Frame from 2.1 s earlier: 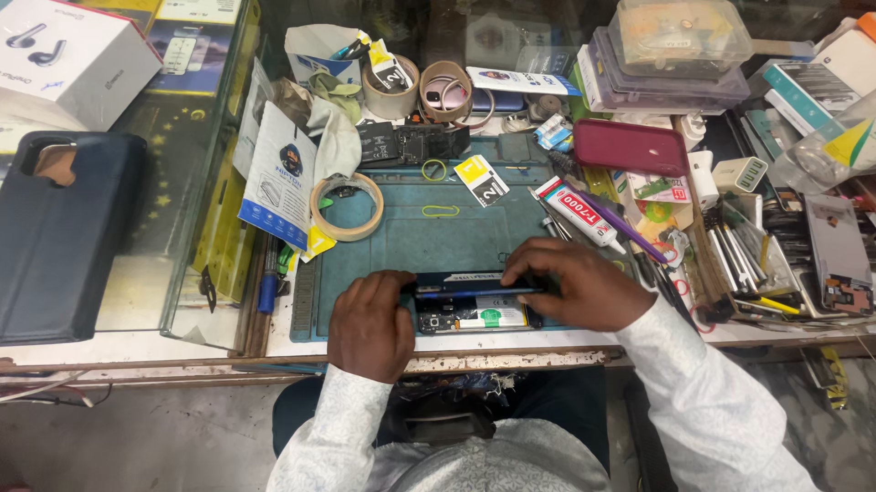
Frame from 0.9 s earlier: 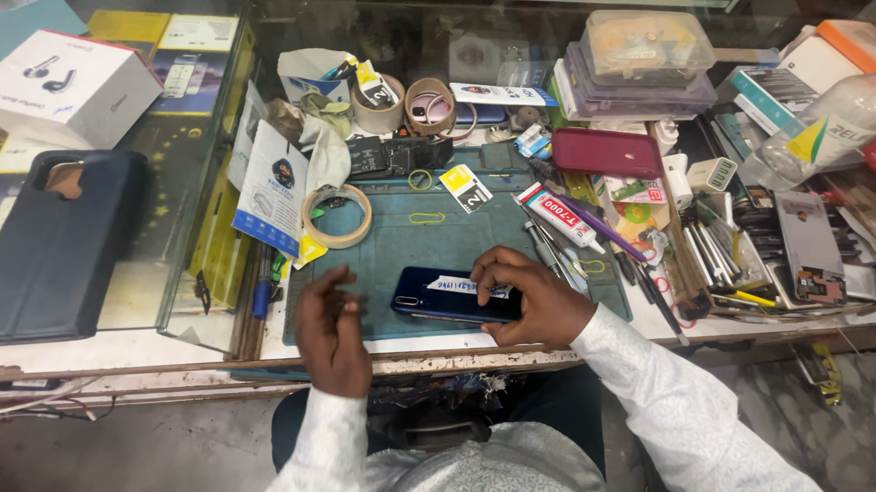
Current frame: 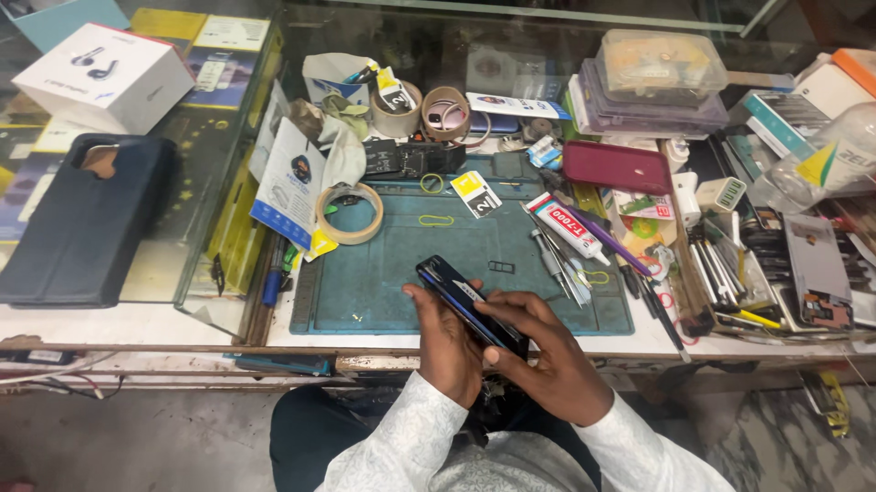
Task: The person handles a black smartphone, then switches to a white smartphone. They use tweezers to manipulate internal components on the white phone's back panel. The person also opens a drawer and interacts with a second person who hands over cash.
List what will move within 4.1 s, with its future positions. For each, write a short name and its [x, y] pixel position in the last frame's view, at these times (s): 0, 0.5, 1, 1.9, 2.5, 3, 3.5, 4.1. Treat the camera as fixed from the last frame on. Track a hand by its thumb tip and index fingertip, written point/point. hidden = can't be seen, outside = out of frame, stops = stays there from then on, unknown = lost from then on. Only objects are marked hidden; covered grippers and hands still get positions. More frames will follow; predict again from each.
black smartphone with dark blue back: [472, 306] [469, 306] [469, 313] [465, 308] [473, 308] [462, 304] [475, 285] [481, 291]
left hand: [401, 289]/[480, 284] [416, 272]/[476, 275] [477, 291]/[424, 264] [480, 287]/[421, 269] [474, 274]/[412, 257] [460, 281]/[405, 272] [412, 269]/[419, 241] [474, 297]/[473, 280]
right hand: [486, 357]/[480, 304] [487, 360]/[477, 308] [482, 369]/[485, 310] [490, 341]/[490, 308] [490, 345]/[498, 304] [495, 339]/[494, 308] [516, 315]/[513, 295] [499, 321]/[504, 273]

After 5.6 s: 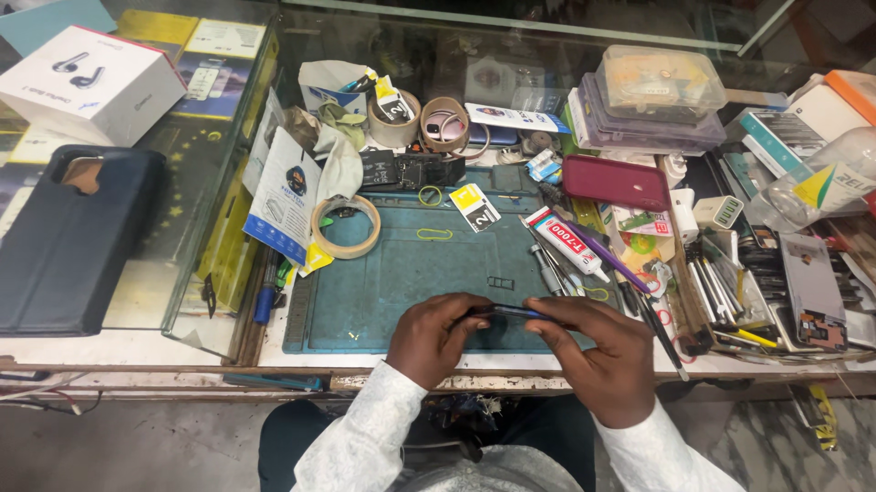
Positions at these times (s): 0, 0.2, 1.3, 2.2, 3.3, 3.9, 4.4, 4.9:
black smartphone with dark blue back: [509, 313] [506, 313] [464, 322] [441, 317] [497, 312] [487, 329] [488, 323] [481, 322]
left hand: [480, 319]/[493, 301] [472, 322]/[475, 308] [448, 331]/[451, 293] [429, 327]/[433, 308] [482, 334]/[477, 302] [466, 337]/[466, 322] [486, 335]/[481, 317] [475, 338]/[479, 309]
right hand: [536, 326]/[537, 300] [546, 331]/[548, 290] [490, 326]/[484, 307] [448, 318]/[451, 304] [530, 309]/[520, 288] [517, 337]/[508, 312] [510, 333]/[504, 308] [509, 330]/[493, 301]

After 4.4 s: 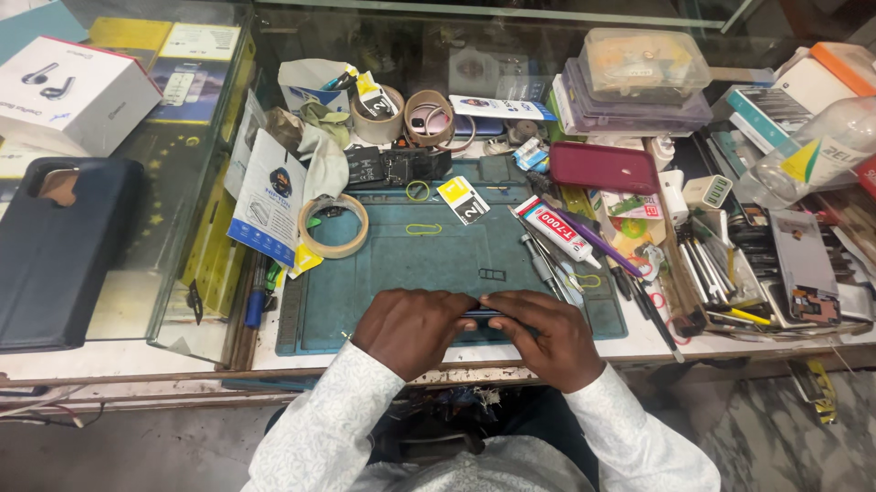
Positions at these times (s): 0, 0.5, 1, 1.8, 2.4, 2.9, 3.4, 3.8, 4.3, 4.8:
black smartphone with dark blue back: [474, 314] [466, 314] [459, 313] [463, 326] [464, 333] [462, 314] [465, 284] [461, 288] stops
left hand: [472, 327]/[466, 309] [460, 330]/[463, 301] [443, 322]/[453, 305] [422, 303]/[428, 268] [427, 309]/[433, 274] [432, 290]/[436, 259] [439, 296]/[424, 247] [440, 309]/[421, 255] stops
right hand: [496, 323]/[489, 298] [494, 320]/[476, 292] [476, 324]/[466, 294] [486, 331]/[482, 291] [454, 379]/[486, 301] [457, 363]/[488, 283] [464, 326]/[497, 260] [463, 330]/[493, 262] stops

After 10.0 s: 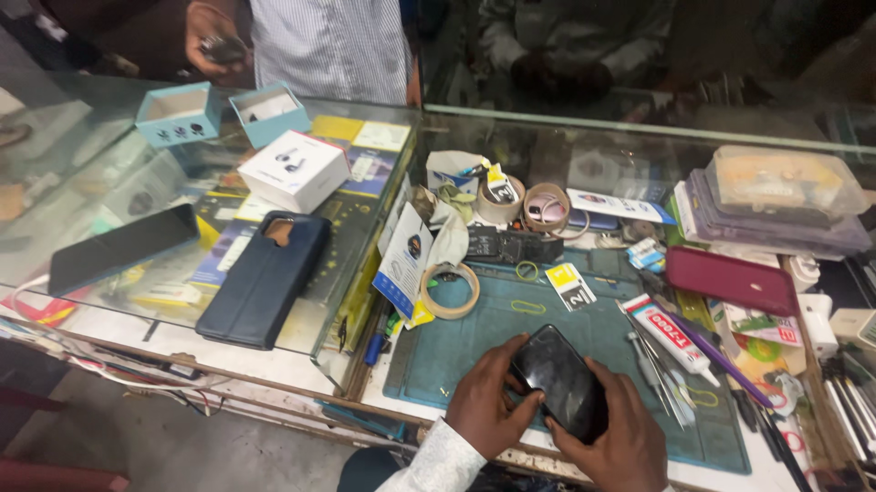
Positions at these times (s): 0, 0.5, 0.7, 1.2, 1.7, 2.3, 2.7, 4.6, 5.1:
white earbuds box: [293, 172] [293, 172] [293, 172] [293, 172] [304, 164] [472, 268] [487, 395] hidden hidden
left hand: [538, 398]/[525, 332] [537, 396]/[522, 333] [537, 397]/[522, 334] [471, 320]/[460, 278] [323, 198]/[254, 138] [454, 335]/[421, 200] [481, 395]/[463, 269] unknown

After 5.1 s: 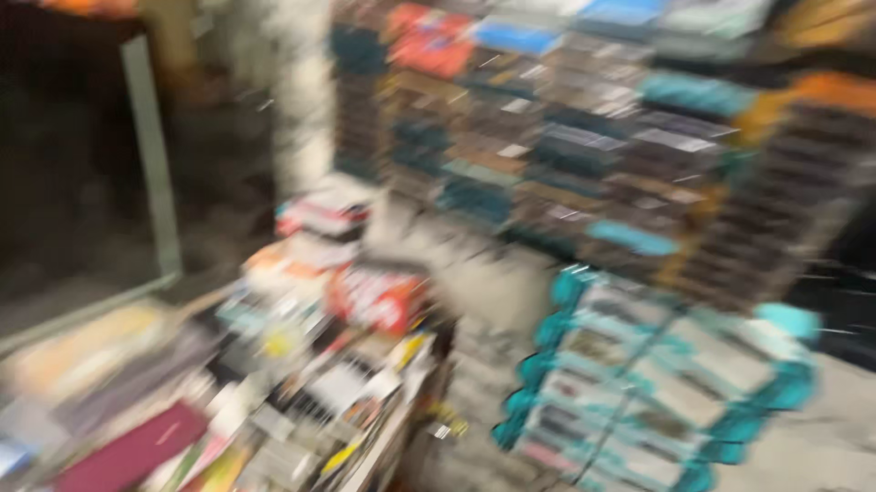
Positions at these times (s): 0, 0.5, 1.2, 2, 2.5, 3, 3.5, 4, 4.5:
left hand: [315, 482]/[326, 409] outside outside outside outside outside outside outside outside

